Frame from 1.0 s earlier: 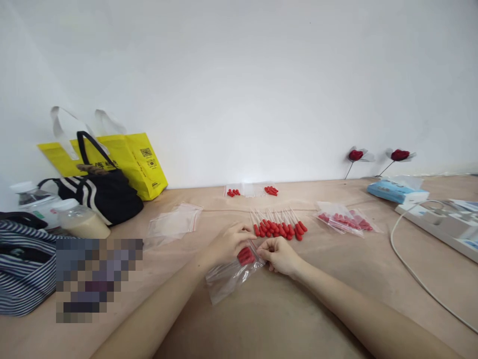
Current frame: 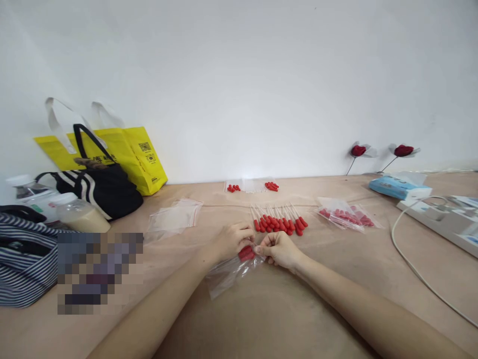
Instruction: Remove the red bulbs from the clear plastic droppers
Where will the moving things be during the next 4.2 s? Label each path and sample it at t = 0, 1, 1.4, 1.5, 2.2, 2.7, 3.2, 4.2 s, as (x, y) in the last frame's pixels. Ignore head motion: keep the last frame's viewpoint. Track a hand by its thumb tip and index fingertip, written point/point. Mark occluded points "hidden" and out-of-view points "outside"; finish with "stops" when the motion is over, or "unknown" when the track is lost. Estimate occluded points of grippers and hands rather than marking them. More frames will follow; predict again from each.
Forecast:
clear zip bag: (235, 266) (236, 265) (236, 263) (237, 264) (233, 266) (232, 260) (234, 254) (236, 253)
left hand: (251, 241)/(251, 245) (249, 242)/(250, 249) (249, 241)/(251, 247) (251, 242)/(255, 245) (255, 249)/(251, 258) (242, 240)/(250, 236) (238, 262)/(241, 238) (240, 259)/(242, 243)
right hand: (251, 249)/(263, 251) (264, 250)/(258, 246) (259, 248)/(252, 247) (259, 248)/(254, 250) (260, 253)/(260, 258) (263, 259)/(262, 263) (252, 257)/(247, 250) (248, 272)/(251, 250)

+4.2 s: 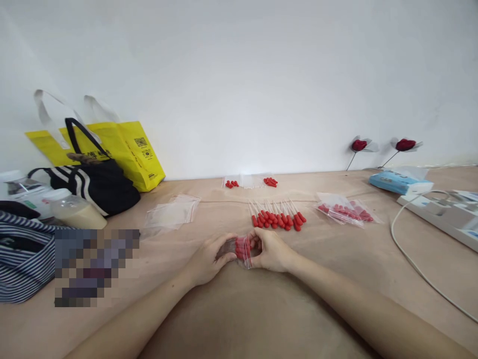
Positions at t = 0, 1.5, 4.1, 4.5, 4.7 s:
clear zip bag: (232, 249) (226, 253) (219, 255) (219, 256) (224, 254)
bunch of red-bulb droppers: (239, 248) (273, 209) (245, 216) stops
left hand: (236, 255)/(238, 239) (229, 230)/(232, 229) (246, 216)/(244, 216) (232, 219)/(233, 222) (224, 242)/(230, 234)
right hand: (244, 268)/(247, 246) (275, 209)/(280, 208) (242, 249)/(238, 252) (245, 252)/(241, 255) (237, 251)/(237, 252)

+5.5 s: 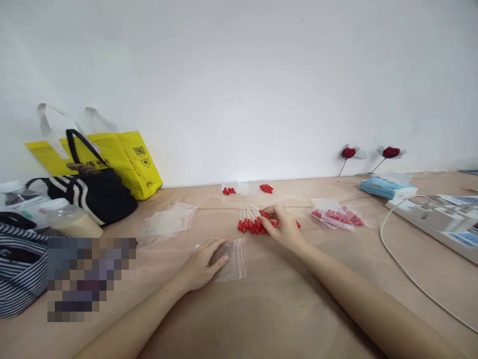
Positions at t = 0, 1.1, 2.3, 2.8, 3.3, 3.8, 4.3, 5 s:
clear zip bag: (223, 261) (217, 264) (159, 234) stops
clear zip bag: hidden hidden (337, 212) (344, 207) (347, 202) (239, 273) (239, 277) (238, 277)
bunch of red-bulb droppers: hidden hidden hidden (339, 204) (342, 200) (246, 267) (245, 272) (244, 272)
left hand: (227, 257)/(230, 241) (208, 251)/(202, 255) (213, 248)/(217, 244) (220, 251)/(223, 250) (221, 249)/(224, 242) (242, 256)/(244, 237) (255, 246)/(265, 247) (253, 249)/(254, 255)
right hand: (265, 219)/(265, 216) (286, 247)/(280, 245) (328, 219)/(328, 217) (342, 198)/(337, 198) (349, 191)/(340, 189) (252, 251)/(255, 245) (262, 260)/(258, 246) (266, 262)/(261, 254)

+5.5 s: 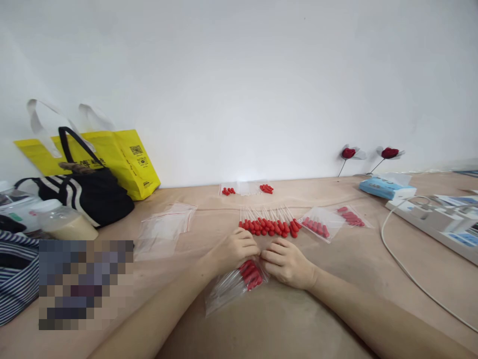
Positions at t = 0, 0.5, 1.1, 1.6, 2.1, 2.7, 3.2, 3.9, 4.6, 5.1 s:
clear zip bag: (237, 282) (237, 284) (238, 264) stops
bunch of red-bulb droppers: (244, 277) (246, 279) (247, 258) (247, 264) (246, 259) (247, 258) (253, 256) (270, 215) (226, 221) (232, 223)
right hand: (264, 264)/(266, 269) (263, 269)/(268, 273) (266, 260)/(270, 265) (263, 253)/(257, 258) (256, 276)/(254, 262) (255, 272)/(256, 259) (257, 267)/(258, 254) (277, 223)/(274, 220) (276, 245)/(267, 244) (267, 258)/(261, 262)

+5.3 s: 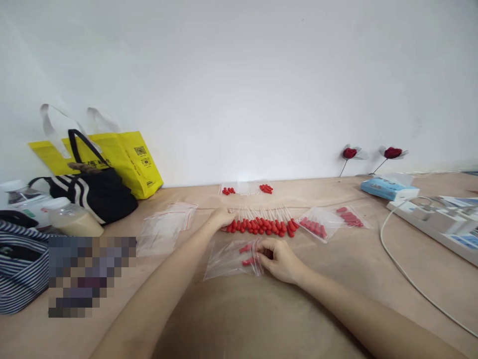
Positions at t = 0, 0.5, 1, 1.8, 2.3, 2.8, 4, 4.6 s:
pair of red-bulb droppers: (241, 257) (241, 257) (240, 258) (246, 261) (257, 263) (296, 229) (227, 222) (224, 224)
left hand: (240, 215)/(235, 220) (240, 218)/(235, 218) (232, 220)/(230, 218) (242, 274)/(244, 246) (242, 275)/(244, 249) (238, 272)/(240, 244) (240, 218)/(231, 218) (228, 218)/(222, 222)
right hand: (260, 257)/(255, 261) (248, 268)/(244, 257) (248, 266)/(250, 261) (254, 267)/(253, 265) (264, 273)/(261, 267) (303, 234)/(302, 230) (288, 261)/(279, 259) (289, 263)/(279, 263)

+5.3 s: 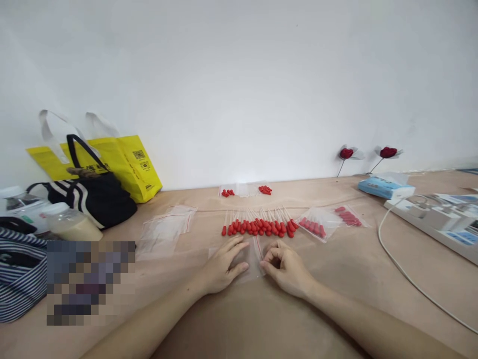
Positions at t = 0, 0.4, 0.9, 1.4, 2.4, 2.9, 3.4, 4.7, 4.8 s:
clear zip bag: (239, 261) (224, 257) (154, 245) (155, 252) stops
clear zip bag of red-bulb droppers: (319, 223) (319, 223) (319, 223) (318, 220) (243, 267) (238, 286) stops
left hand: (246, 265)/(249, 245) (217, 237)/(213, 226) (155, 233)/(146, 227) (210, 237)/(207, 226) (243, 241)/(246, 233) (253, 250)/(261, 250) (252, 255)/(254, 260) (257, 255)/(257, 259) (257, 255)/(256, 260)
right hand: (262, 262)/(267, 268) (268, 261)/(270, 263) (284, 248)/(283, 250) (315, 226)/(317, 231) (258, 243)/(259, 249) (253, 263)/(261, 263) (252, 267)/(265, 267) (257, 266)/(265, 266) (257, 266)/(265, 266)

